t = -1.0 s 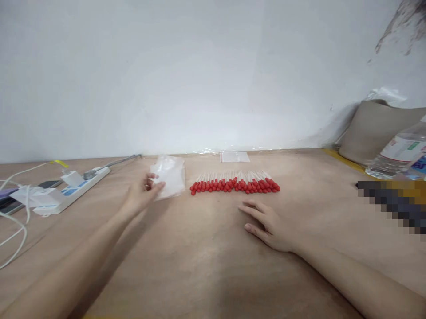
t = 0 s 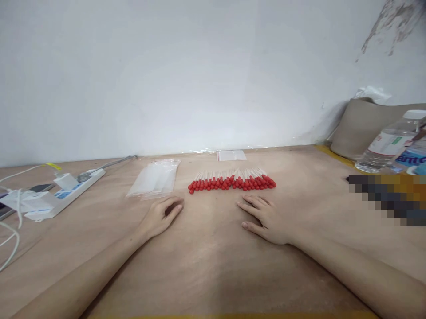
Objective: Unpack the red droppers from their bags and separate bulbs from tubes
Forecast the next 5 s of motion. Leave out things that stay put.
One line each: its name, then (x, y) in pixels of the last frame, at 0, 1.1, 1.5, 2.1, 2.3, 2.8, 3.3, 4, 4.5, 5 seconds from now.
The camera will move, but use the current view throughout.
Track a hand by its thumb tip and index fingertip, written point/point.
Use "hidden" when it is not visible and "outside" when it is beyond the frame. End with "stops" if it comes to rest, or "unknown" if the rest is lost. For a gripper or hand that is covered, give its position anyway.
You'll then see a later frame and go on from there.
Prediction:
red dropper bulb: hidden hidden hidden (214, 199) (218, 198) (217, 204) (218, 204) (217, 208) hidden hidden
clear dropper tube: hidden hidden hidden (227, 196) (227, 198) (225, 204) (225, 205) (223, 207) (222, 210) (229, 191)
left hand: (182, 206)/(185, 199) (196, 188)/(195, 179) (193, 181)/(195, 184) (212, 204)/(216, 198) (215, 201)/(219, 197) (216, 204)/(217, 206) (214, 204)/(214, 210) (220, 210)/(224, 203) (218, 209)/(216, 215) (185, 191)/(191, 184)
right hand: (246, 225)/(238, 202) (246, 187)/(251, 167) (248, 187)/(254, 166) (231, 210)/(226, 194) (228, 200)/(224, 196) (228, 205)/(227, 206) (228, 206)/(223, 205) (225, 209)/(226, 211) (228, 210)/(227, 212) (240, 197)/(231, 191)

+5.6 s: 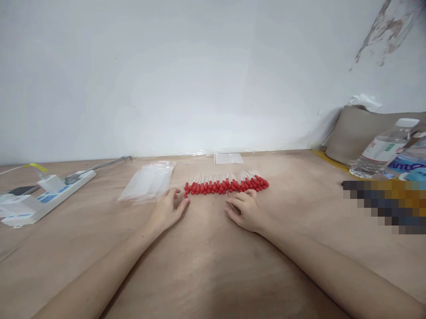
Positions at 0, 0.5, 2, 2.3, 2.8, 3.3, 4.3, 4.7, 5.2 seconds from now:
red dropper bulb: hidden hidden hidden (205, 221) (168, 190) (176, 194) (176, 198) (184, 201) (184, 201)
clear dropper tube: hidden hidden (217, 218) (216, 221) (235, 193) (230, 199) (229, 201) hidden hidden
red dropper bulb: hidden hidden hidden hidden hidden hidden hidden (182, 188) (181, 179)
left hand: (186, 199)/(182, 193) (228, 187)/(220, 185) (212, 218)/(213, 220) (210, 222)/(210, 226) (173, 192)/(174, 182) (193, 201)/(185, 192) (183, 198)/(180, 196) (184, 186)/(180, 195) (185, 180)/(181, 185)
right hand: (229, 208)/(227, 205) (229, 206)/(229, 200) (222, 219)/(220, 219) (225, 223)/(223, 223) (243, 197)/(240, 197) (235, 198)/(235, 202) (226, 210)/(230, 203) (226, 211)/(230, 202) (229, 208)/(231, 196)

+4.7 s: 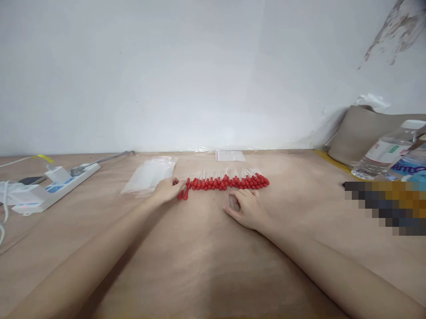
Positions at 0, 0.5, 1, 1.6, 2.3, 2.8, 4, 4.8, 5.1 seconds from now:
red dropper bulb: (184, 183) (183, 174) (204, 208) (210, 216) (174, 186) (178, 191) hidden (183, 194) (183, 194)
clear dropper tube: hidden (188, 164) (216, 208) (215, 216) (235, 190) (233, 195) (235, 197) hidden hidden
red dropper bulb: hidden hidden hidden hidden hidden hidden (205, 182) (210, 211) (210, 215)
left hand: (186, 181)/(182, 190) (187, 175)/(183, 180) (206, 210)/(208, 208) (212, 218)/(212, 218) (175, 187)/(178, 182) (187, 188)/(183, 184) (214, 181)/(211, 183) (213, 216)/(217, 206) (212, 214)/(212, 216)
right hand: (226, 207)/(230, 198) (229, 203)/(232, 192) (223, 213)/(219, 201) (221, 218)/(221, 220) (243, 195)/(239, 192) (235, 198)/(234, 198) (243, 188)/(248, 176) (222, 211)/(219, 208) (222, 216)/(221, 214)

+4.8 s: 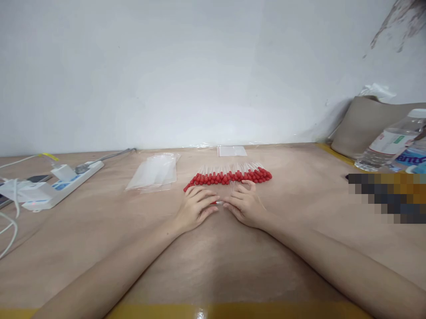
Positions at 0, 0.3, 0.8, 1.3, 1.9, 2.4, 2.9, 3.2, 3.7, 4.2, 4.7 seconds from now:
red dropper bulb: (214, 204) (214, 208) hidden hidden (178, 182) (182, 188) stops
clear dropper tube: (220, 203) (220, 207) (219, 214) (225, 208) (240, 184) (238, 190) (240, 193) (240, 193) hidden hidden hidden
red dropper bulb: hidden hidden hidden hidden hidden hidden (200, 176) (193, 169) (211, 198) (215, 203) (197, 190)
clear dropper tube: hidden hidden hidden hidden hidden hidden hidden (201, 158) (225, 197) (222, 204) (221, 211)
left hand: (217, 209)/(220, 200) (216, 207)/(215, 209) (213, 213)/(210, 220) (197, 205)/(193, 217) (184, 183)/(182, 176) (181, 180)/(182, 179) (209, 181)/(205, 178) (195, 173)/(193, 170) (206, 202)/(210, 199) (217, 209)/(223, 198) (217, 210)/(216, 214)
right hand: (226, 204)/(222, 202) (225, 208)/(224, 207) (230, 213)/(223, 214) (239, 207)/(230, 208) (246, 188)/(245, 191) (242, 189)/(239, 189) (245, 186)/(245, 193) (246, 185)/(244, 189) (232, 199)/(227, 188) (225, 205)/(227, 205) (226, 212)/(226, 212)

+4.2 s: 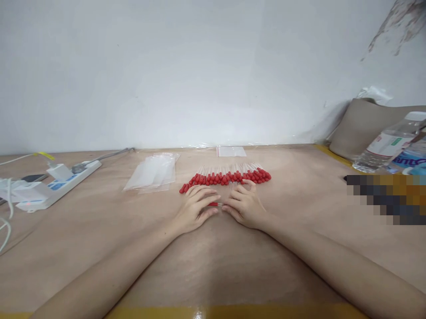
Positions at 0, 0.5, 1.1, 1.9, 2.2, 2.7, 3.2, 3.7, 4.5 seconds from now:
red dropper bulb: (214, 204) (196, 191) (178, 178) (178, 185) stops
clear dropper tube: (221, 205) (220, 212) (235, 185) (240, 191) (239, 195) hidden hidden hidden hidden
red dropper bulb: hidden hidden hidden hidden hidden (194, 176) (208, 194) (210, 202) (214, 213)
clear dropper tube: hidden hidden hidden hidden hidden hidden (223, 188) (224, 202) (220, 212)
left hand: (216, 210)/(222, 199) (216, 212)/(215, 215) (174, 181)/(181, 182) (178, 180)/(179, 178) (190, 175)/(188, 175) (197, 173)/(192, 175) (201, 198)/(203, 196) (204, 204)/(206, 200) (215, 212)/(214, 215)
right hand: (224, 206)/(226, 206) (225, 213)/(225, 214) (243, 191)/(240, 191) (243, 188)/(240, 189) (244, 186)/(241, 190) (244, 186)/(242, 188) (245, 185)/(242, 179) (227, 204)/(223, 195) (226, 212)/(223, 210)

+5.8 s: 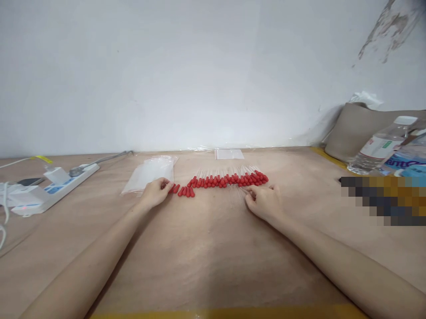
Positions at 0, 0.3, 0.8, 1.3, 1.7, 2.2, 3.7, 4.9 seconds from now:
red dropper bulb: hidden hidden hidden (231, 175) (211, 189) (206, 204) (177, 188) hidden
clear dropper tube: hidden hidden hidden hidden (228, 182) (219, 203) (237, 185) (243, 195)
left hand: (174, 183)/(171, 186) (175, 186)/(174, 188) (194, 184)/(192, 185) (237, 175)/(229, 177) (208, 191)/(206, 191) (202, 209)/(199, 208) (174, 184)/(180, 186) (196, 177)/(189, 179)
right hand: (251, 194)/(247, 194) (250, 191)/(247, 193) (248, 195)/(241, 192) (244, 193)/(239, 196) (247, 184)/(246, 178) (224, 206)/(219, 198) (245, 189)/(241, 186) (247, 191)/(244, 189)

